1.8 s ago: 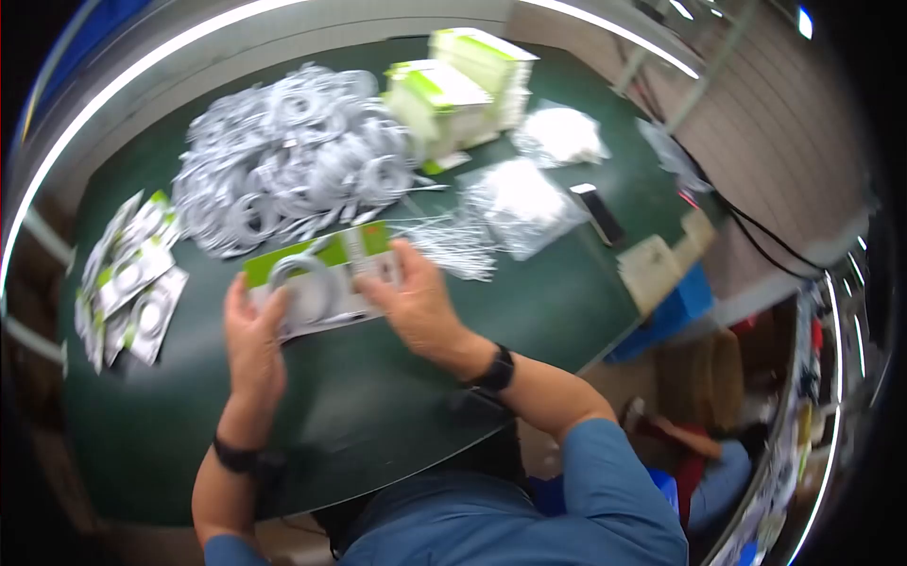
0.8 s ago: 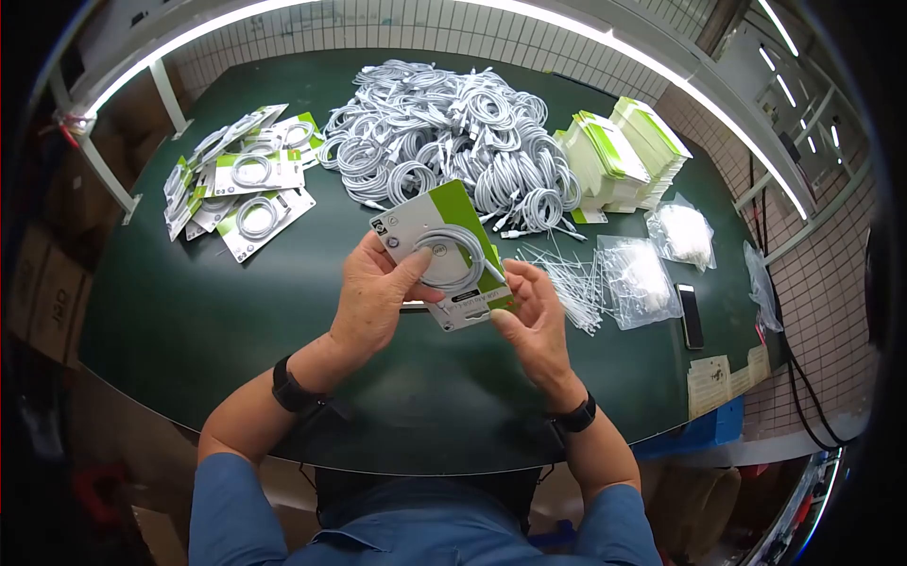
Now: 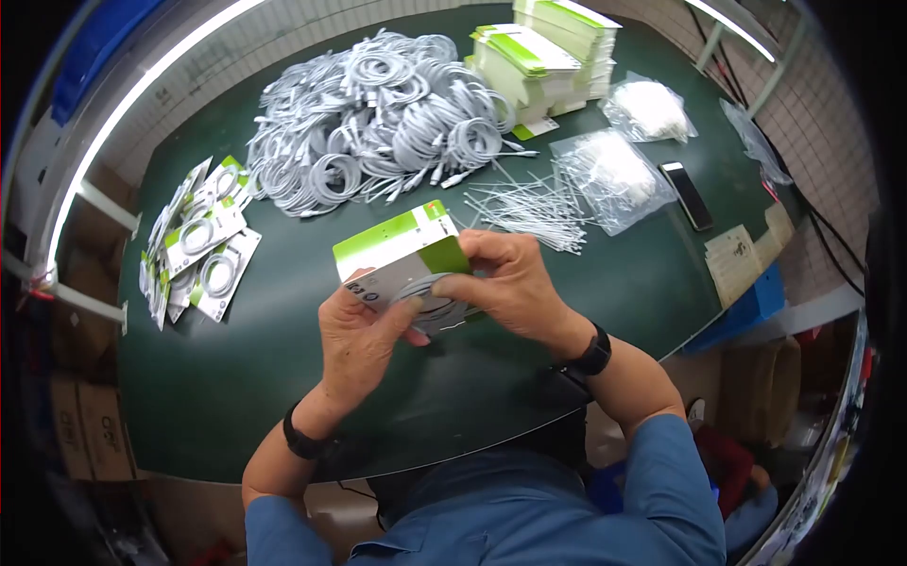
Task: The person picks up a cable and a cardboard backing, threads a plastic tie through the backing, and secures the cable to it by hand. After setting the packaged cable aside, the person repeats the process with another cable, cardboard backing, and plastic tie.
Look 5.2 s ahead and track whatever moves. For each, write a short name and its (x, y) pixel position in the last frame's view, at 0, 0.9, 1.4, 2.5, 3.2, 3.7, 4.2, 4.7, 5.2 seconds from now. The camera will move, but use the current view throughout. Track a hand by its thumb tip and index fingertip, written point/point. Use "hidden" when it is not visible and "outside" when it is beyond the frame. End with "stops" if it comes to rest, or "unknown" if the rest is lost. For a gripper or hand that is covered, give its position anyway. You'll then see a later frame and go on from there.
green and white cardboard backing: (415, 280) (315, 227) (324, 235) (366, 263) (383, 264) (380, 268) (395, 279) (471, 368) (403, 304)
coiled white cable: (432, 300) (331, 239) (341, 245) hidden hidden hidden hidden hidden (401, 304)
white plastic zip tie: hidden hidden hidden (498, 228) (501, 284) (468, 314) (451, 319) (480, 330) (428, 296)
left hand: (411, 300)/(410, 271) (298, 248)/(298, 226) (323, 255)/(320, 233) (362, 265)/(355, 252) (404, 301)/(384, 294) (408, 307)/(385, 299) (419, 326)/(408, 315) (447, 370)/(445, 366) (365, 261)/(382, 254)
right hand: (435, 291)/(435, 267) (494, 219)/(497, 211) (473, 237)/(481, 233) (490, 237)/(482, 228) (467, 279)/(470, 271) (436, 312)/(436, 302) (440, 323)/(430, 314) (462, 361)/(455, 350) (436, 285)/(432, 272)

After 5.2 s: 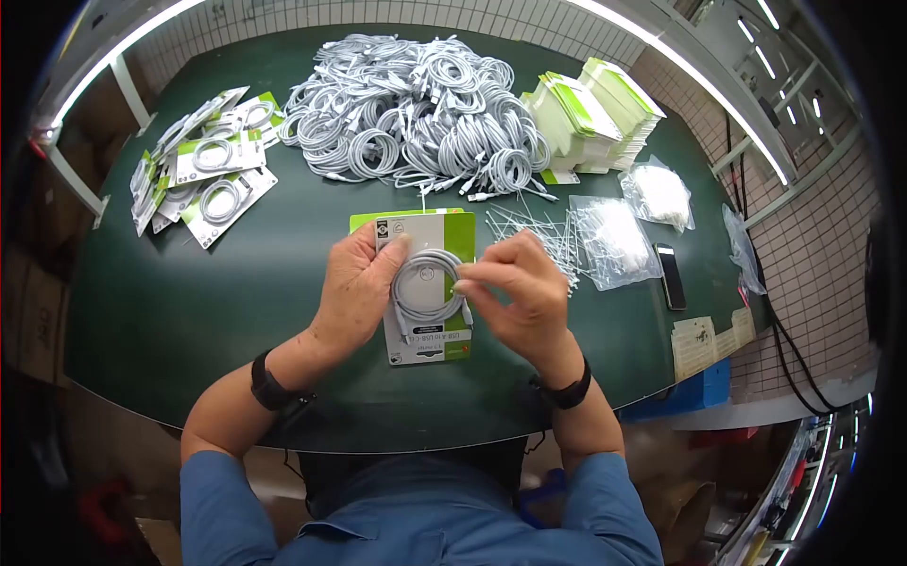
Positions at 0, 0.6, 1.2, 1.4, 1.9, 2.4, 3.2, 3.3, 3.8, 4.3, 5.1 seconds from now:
coiled white cable: (428, 287) (432, 292) (439, 275) (439, 275) (440, 281) (442, 302) stops
white plastic zip tie: (461, 287) (439, 274) (437, 288) (432, 290) (431, 311) (468, 254) (442, 277) stops
left hand: (405, 238)/(420, 237) (430, 267)/(431, 242) (420, 261)/(427, 236) (421, 261)/(427, 236) (424, 266)/(429, 241) (435, 277)/(438, 250) stops
right hand: (469, 279)/(474, 266) (447, 276)/(448, 270) (431, 315)/(443, 312) (427, 319)/(439, 319) (426, 319)/(429, 313) (458, 270)/(467, 261) (455, 295)/(444, 287) (454, 294)/(446, 286) (452, 293)/(446, 285) (451, 291)/(443, 285) (452, 281)/(452, 276)

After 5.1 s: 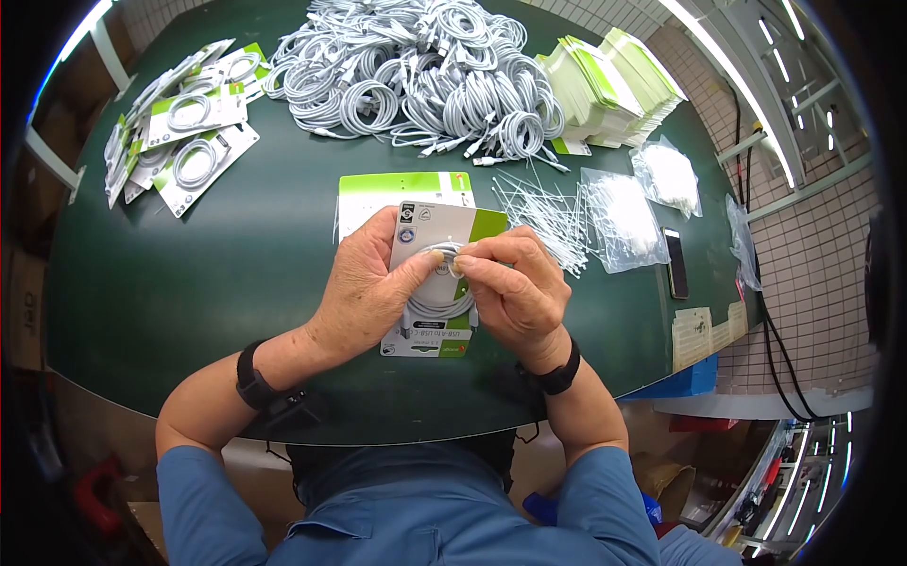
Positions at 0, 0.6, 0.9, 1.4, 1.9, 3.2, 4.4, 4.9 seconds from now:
green and white cardboard backing: (438, 281) (436, 283) (441, 286) (453, 296) (467, 309) (420, 272) (466, 245) (460, 242)
coiled white cable: (441, 285) (443, 288) (446, 297) (459, 300) (482, 318) (447, 290) (473, 236) (470, 233)
white plastic zip tie: (452, 263) (452, 257) (448, 263) (459, 275) (475, 300) hidden hidden hidden
right hand: (461, 261)/(465, 259) (464, 249)/(462, 240) (465, 261)/(460, 256) (517, 228)/(518, 210) (490, 262)/(471, 262) (537, 203)/(533, 212) (493, 228)/(472, 213) (486, 226)/(471, 208)

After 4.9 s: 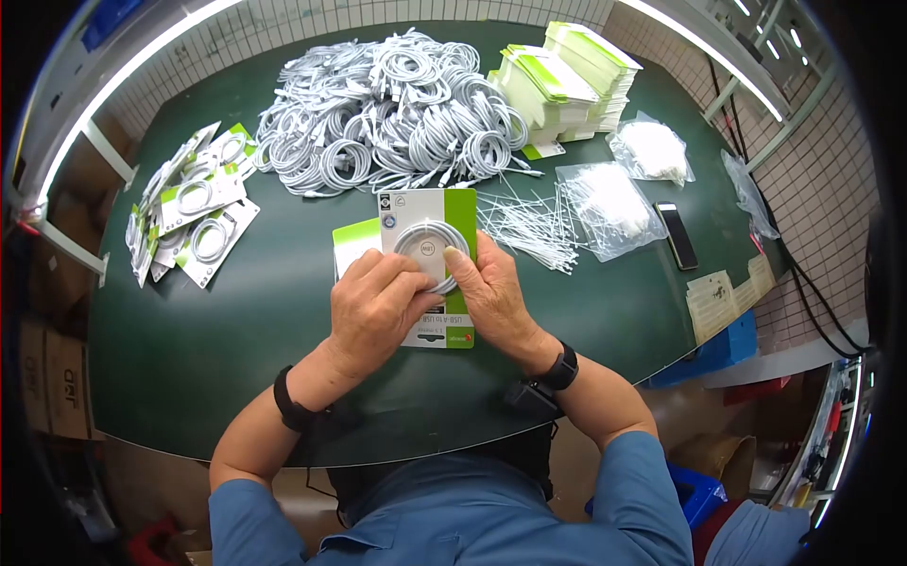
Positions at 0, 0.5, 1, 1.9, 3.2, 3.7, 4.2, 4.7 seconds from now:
green and white cardboard backing: (428, 266) (428, 276) (360, 291) (146, 266) stops
coiled white cable: (431, 256) (431, 269) (352, 277) (139, 265) stops
coiled white cable: hidden hidden hidden hidden (419, 259) (406, 301) (404, 335) (452, 224)
left hand: (428, 294)/(423, 277) (408, 286)/(411, 265) (343, 296)/(351, 284) (262, 204)/(257, 190) (410, 256)/(414, 246) (414, 285)/(395, 297) (428, 325)/(386, 329) (421, 267)/(418, 227)
right hand: (448, 247)/(437, 234) (451, 261)/(444, 246) (435, 280)/(416, 262) (429, 276)/(420, 274) (446, 254)/(420, 253) (452, 261)/(414, 280) (434, 322)/(409, 299) (472, 231)/(449, 223)

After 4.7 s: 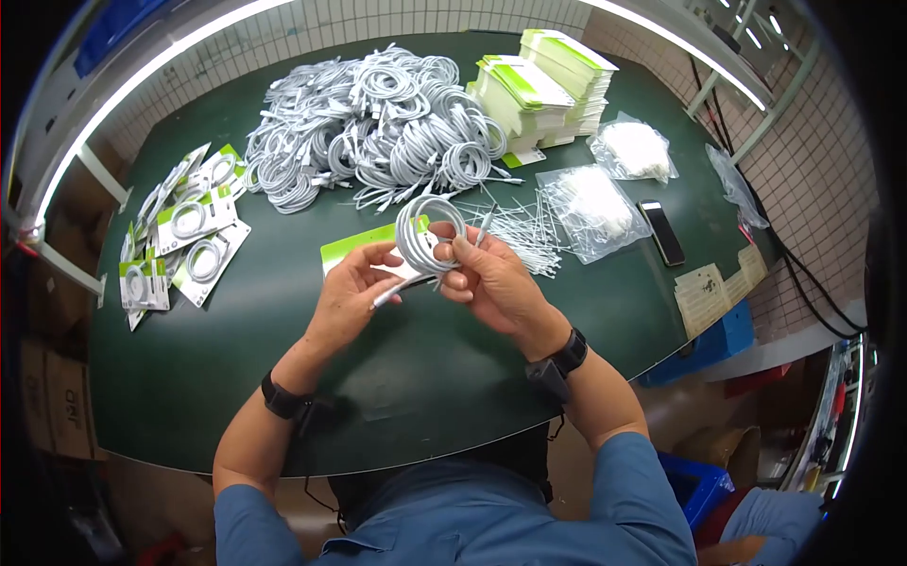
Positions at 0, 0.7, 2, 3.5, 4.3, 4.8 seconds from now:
coiled white cable: (431, 235) (404, 284) (407, 320) (401, 273) (421, 294) (414, 258)
left hand: (403, 278)/(400, 240) (358, 258)/(390, 249) (397, 308)/(405, 297) (415, 314)/(424, 303) (403, 346)/(428, 337) (396, 342)/(401, 324)
right hand: (448, 241)/(428, 234) (423, 266)/(397, 278) (415, 329)/(429, 341) (435, 299)/(424, 241) (450, 340)/(441, 317) (434, 300)/(428, 295)

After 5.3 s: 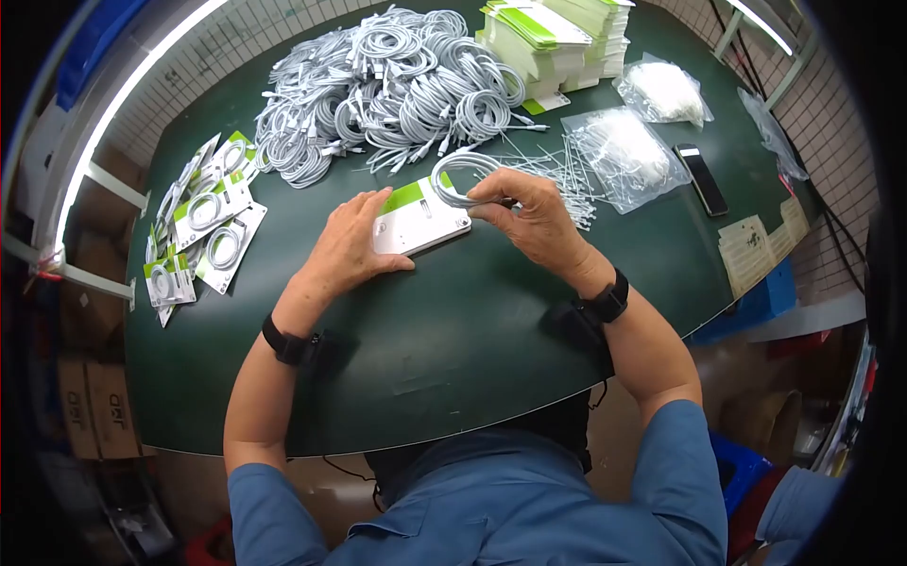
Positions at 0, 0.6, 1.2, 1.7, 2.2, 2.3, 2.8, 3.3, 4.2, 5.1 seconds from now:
coiled white cable: (466, 180) (481, 162) (418, 233) (399, 285) (410, 246) (409, 247) (400, 256) (400, 251) (381, 242) (383, 276)
green and white cardboard backing: (414, 218) (405, 221) (412, 290) (395, 303) (407, 255) (406, 257) (402, 270) (404, 266) (393, 247) (387, 269)
left hand: (409, 264)/(387, 188) (372, 242)/(379, 223) (399, 308)/(384, 290) (384, 322)/(398, 308) (403, 289)/(411, 260) (400, 287)/(409, 259) (393, 265)/(394, 254) (392, 263)/(396, 254) (370, 247)/(372, 235) (372, 280)/(359, 254)
right hand: (475, 214)/(473, 198) (484, 204)/(487, 187) (423, 267)/(426, 250) (423, 318)/(417, 306) (435, 292)/(428, 277) (433, 290)/(426, 275) (418, 304)/(408, 287) (416, 298)/(405, 285) (493, 187)/(503, 180) (496, 177)/(496, 170)

